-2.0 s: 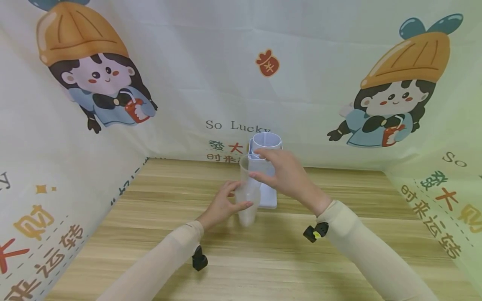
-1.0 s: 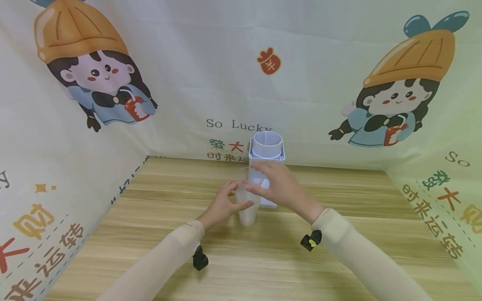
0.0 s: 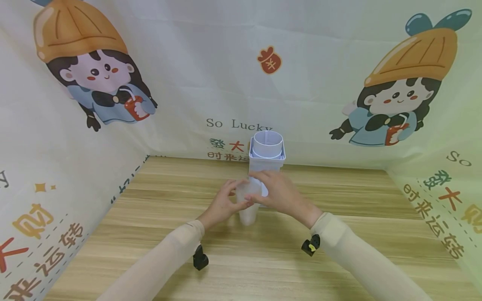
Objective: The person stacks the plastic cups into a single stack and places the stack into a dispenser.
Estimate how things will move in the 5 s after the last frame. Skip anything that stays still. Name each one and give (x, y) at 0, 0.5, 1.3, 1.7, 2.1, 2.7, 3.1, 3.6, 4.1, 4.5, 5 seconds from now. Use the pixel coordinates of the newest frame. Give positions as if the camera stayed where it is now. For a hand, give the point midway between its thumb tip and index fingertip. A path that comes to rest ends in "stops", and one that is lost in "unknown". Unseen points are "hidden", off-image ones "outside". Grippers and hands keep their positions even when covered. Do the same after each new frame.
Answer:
stack of translucent plastic cups: (248, 207) (248, 208) (248, 205) (248, 205) (248, 205) (248, 205) (248, 204) (249, 204) (249, 203) (251, 196) (258, 177)
left hand: (245, 189) (245, 189) (245, 190) (245, 190) (245, 190) (244, 190) (243, 190) (239, 187) (240, 193) (243, 186) (249, 169)
right hand: (242, 183) (243, 183) (244, 185) (244, 185) (244, 186) (243, 187) (243, 187) (251, 185) (247, 187) (250, 179) (256, 159)

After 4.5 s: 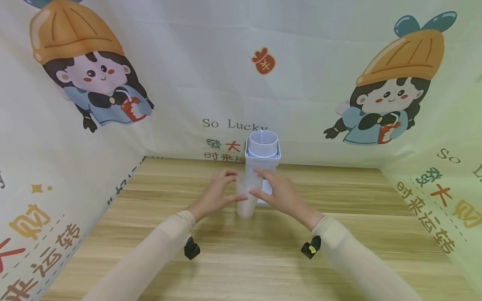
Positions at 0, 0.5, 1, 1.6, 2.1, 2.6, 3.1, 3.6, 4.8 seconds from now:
stack of translucent plastic cups: (247, 195) (254, 176) (259, 157) (265, 128) (267, 114) (265, 122) (264, 132) (264, 136) (263, 135)
left hand: (239, 185) (245, 168) (249, 150) (257, 122) (257, 110) (254, 119) (253, 130) (253, 136) (251, 131)
right hand: (246, 178) (251, 158) (257, 138) (265, 110) (266, 98) (263, 109) (261, 120) (260, 127) (264, 127)

